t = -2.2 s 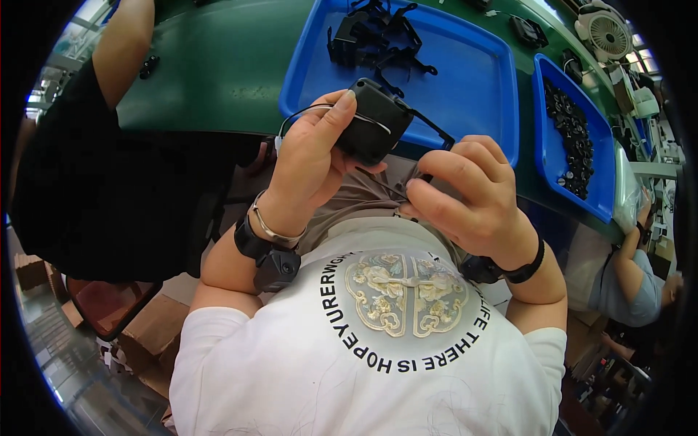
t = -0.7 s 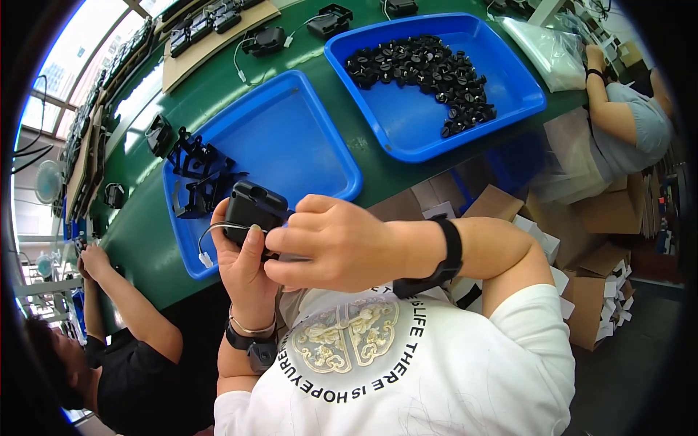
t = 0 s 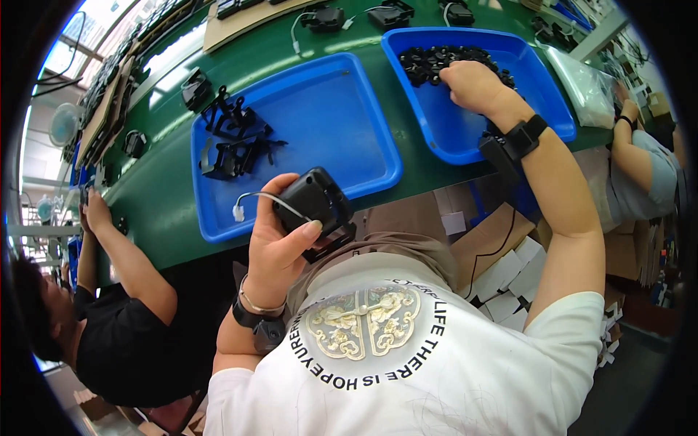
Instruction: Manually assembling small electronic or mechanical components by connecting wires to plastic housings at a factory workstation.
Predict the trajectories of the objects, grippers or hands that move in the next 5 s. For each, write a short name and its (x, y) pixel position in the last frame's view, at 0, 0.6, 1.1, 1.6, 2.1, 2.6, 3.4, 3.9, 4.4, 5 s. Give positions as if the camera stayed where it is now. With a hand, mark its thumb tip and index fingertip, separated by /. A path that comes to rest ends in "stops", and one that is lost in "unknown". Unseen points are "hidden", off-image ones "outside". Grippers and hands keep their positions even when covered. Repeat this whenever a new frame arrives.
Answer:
black plastic housing with white wire: (313, 204) (310, 216) (313, 221) (315, 218) (316, 216) (323, 216) (316, 212) (312, 210) (312, 212) (282, 189)
black metal mounting bracket: (332, 242) (331, 255) (334, 258) (336, 253) (339, 248) (345, 249) (337, 248) (335, 245) (336, 245) (316, 207)
small black knob screw: hidden (378, 207) (353, 214) (354, 216) (354, 212) (362, 210) (356, 207) (348, 201) (350, 204) (312, 172)
left hand: (311, 221)/(293, 175) (319, 243)/(297, 182) (321, 249)/(296, 185) unknown
right hand: (458, 87)/(453, 84) (383, 211)/(378, 190) (358, 221)/(355, 201) (357, 227)/(355, 206) (356, 218)/(357, 201) (354, 206)/(362, 203) (359, 215)/(360, 190) (352, 206)/(359, 196) (342, 216)/(354, 196) (348, 254)/(320, 183)

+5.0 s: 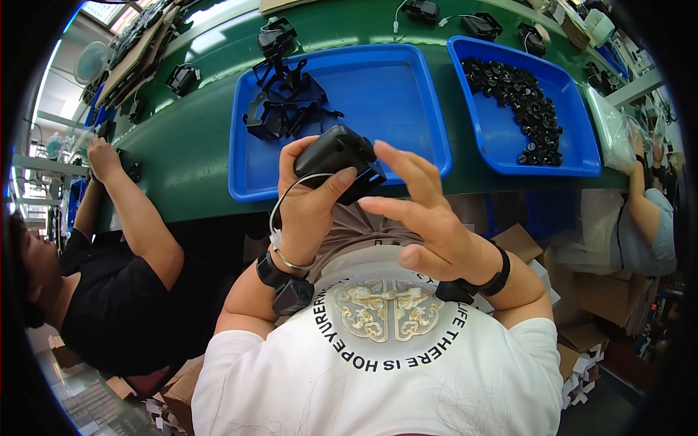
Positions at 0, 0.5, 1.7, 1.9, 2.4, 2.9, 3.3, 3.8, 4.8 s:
black plastic housing with white wire: (333, 158) (326, 155) (329, 154) (331, 158) (334, 152) (345, 155) (351, 156) (345, 152) (369, 181)
black metal mounting bracket: (363, 183) (361, 179) (362, 183) (365, 184) (372, 182) (380, 179) (385, 178) (373, 176) (387, 220)
small black knob screw: (366, 148) (360, 145) (366, 146) (369, 149) (376, 149) (383, 148) (388, 149) (381, 143) hidden
left hand: (355, 178)/(321, 141) (346, 173)/(309, 138) (349, 165)/(311, 135) (353, 171)/(317, 140) (362, 169)/(330, 139) (370, 170)/(332, 141) (375, 170)/(339, 140) (372, 168)/(334, 138) (386, 204)/(357, 158)
right hand: (400, 232)/(380, 159) (410, 236)/(380, 164) (394, 206)/(368, 146) (401, 214)/(373, 149) (406, 212)/(376, 142) (387, 204)/(382, 141) (381, 208)/(388, 143) (384, 238)/(384, 150) (403, 181)/(395, 151)

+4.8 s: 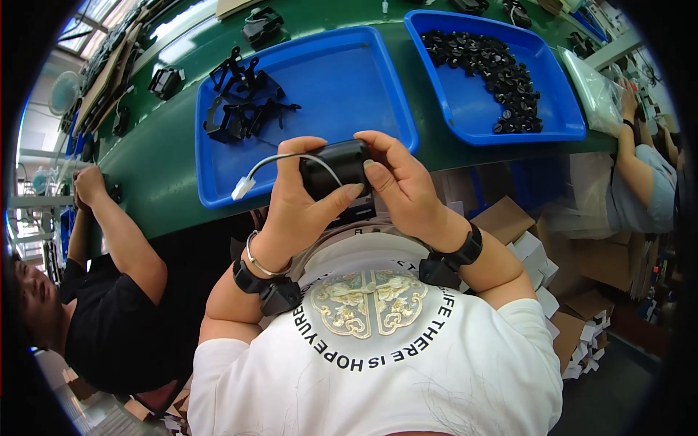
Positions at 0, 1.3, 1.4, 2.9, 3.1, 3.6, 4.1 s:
black metal mounting bracket: (358, 207) (331, 141) (330, 130) (335, 140) (323, 147) (331, 141) (330, 143)
small black knob screw: hidden (488, 101) (475, 124) (378, 164) (367, 171) (378, 168) (376, 169)
left hand: (354, 191)/(320, 147) (313, 166)/(337, 148) (317, 154)/(336, 142) (354, 180)/(332, 142) (341, 180)/(325, 144) (348, 181)/(328, 140) (348, 178)/(324, 143)
right hand: (368, 165)/(358, 135) (484, 112)/(477, 96) (472, 135)/(467, 116) (380, 170)/(385, 154) (365, 180)/(377, 163) (371, 179)/(385, 162) (377, 183)/(381, 168)

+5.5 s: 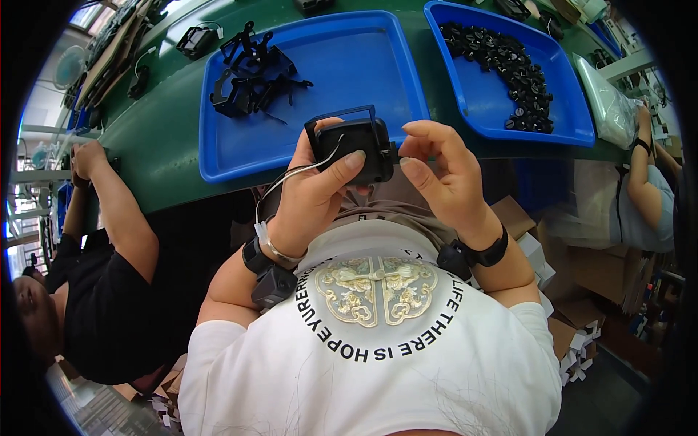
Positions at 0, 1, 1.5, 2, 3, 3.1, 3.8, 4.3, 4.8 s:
black plastic housing with white wire: (353, 152) (359, 158) (360, 160) (364, 166) (354, 156) (352, 155) (327, 136) (318, 132) (315, 126)
black metal mounting bracket: (340, 114) (356, 126) (353, 134) (350, 146) (333, 146) (331, 145) (302, 133) (291, 131) (287, 123)
small black knob screw: (394, 153) (399, 162) (401, 161) (402, 157) (390, 147) (389, 147) (363, 116) (351, 113) (347, 106)
left hand: (358, 155)/(344, 123) (358, 158)/(346, 125) (362, 161)/(347, 128) (368, 170)/(358, 141) (365, 171)/(347, 132) (365, 170)/(347, 132) (335, 145)/(314, 115) (330, 139)/(309, 113) (325, 136)/(303, 109)
right hand: (419, 145)/(404, 150) (391, 169)/(401, 145) (385, 188)/(392, 130) (404, 170)/(403, 152) (405, 160)/(399, 130) (405, 163)/(397, 129) (404, 190)/(379, 118) (388, 180)/(359, 114) unknown

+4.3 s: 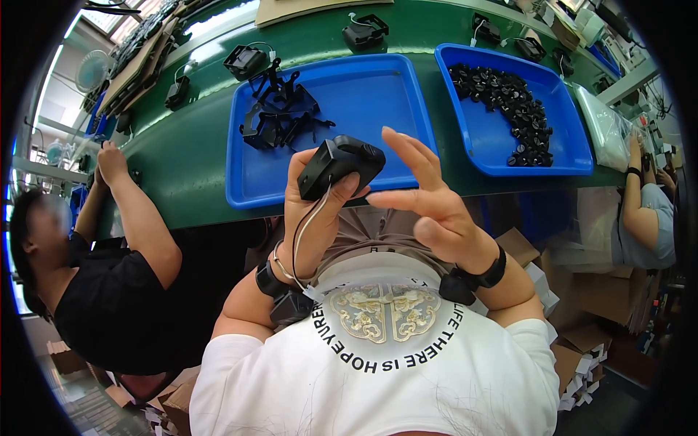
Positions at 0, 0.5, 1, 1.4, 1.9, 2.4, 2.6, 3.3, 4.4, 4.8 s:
black plastic housing with white wire: (342, 168) (340, 162) (344, 167) (345, 166) (366, 188) (385, 201) (374, 194) (379, 201) (385, 181) (383, 176)
black metal mounting bracket: (318, 166) (315, 158) (322, 163) (321, 158) (354, 152) (385, 174) (368, 158) (378, 168) (389, 148) (390, 142)
small black knob screw: (372, 153) (368, 146) (373, 150) (376, 154) (397, 178) (406, 188) (410, 191) hidden hidden hidden
left hand: (353, 174)/(335, 150) (348, 172)/(329, 146) (351, 174)/(331, 150) (351, 173)/(329, 149) (372, 186)/(350, 161) (394, 212)/(374, 174) (387, 201)/(371, 171) (388, 208)/(370, 175) (345, 181)/(358, 151) (345, 161)/(365, 143)

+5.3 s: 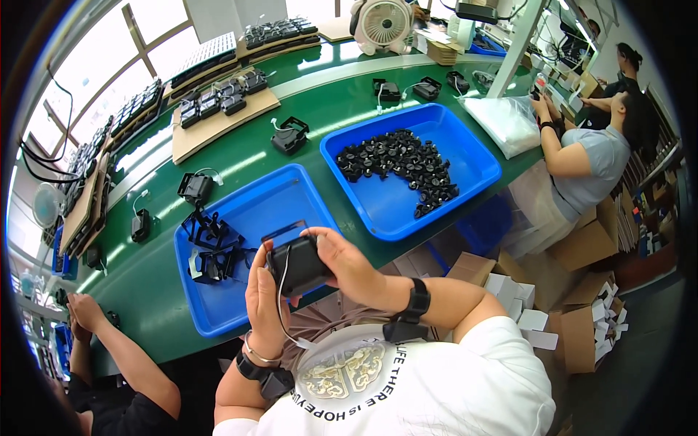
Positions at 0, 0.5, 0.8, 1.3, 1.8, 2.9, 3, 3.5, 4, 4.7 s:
black plastic housing with white wire: (299, 263) (334, 96) (337, 108) (340, 109) stops
black metal mounting bracket: (285, 231) (328, 75) (328, 95) (332, 96) (335, 97) (335, 97) (335, 97) (335, 97) (335, 97) hidden
black plastic housing with white wire: (232, 105) (232, 105) (232, 105) (232, 105) (232, 101) (244, 327) (246, 326) (242, 334) (261, 321) (276, 318)
black metal mounting bracket: hidden hidden hidden hidden hidden hidden hidden (227, 227) (286, 326) (303, 327)
left hand: (255, 270)/(266, 244) (187, 304)/(177, 292) (177, 314)/(173, 308) (180, 319)/(177, 311) (186, 321)/(179, 313) (225, 323)/(234, 303) (230, 321)/(238, 307) (228, 328)/(232, 315) (241, 310)/(253, 301) (265, 328)/(265, 297)
right hand: (322, 236)/(302, 232) (355, 75)/(346, 85) (344, 88)/(343, 94) (302, 83)/(313, 75) (228, 115)/(247, 90) (252, 323)/(210, 286) (228, 276)/(213, 248) (233, 246)/(233, 231) (303, 357)/(289, 339) (305, 348)/(307, 339)

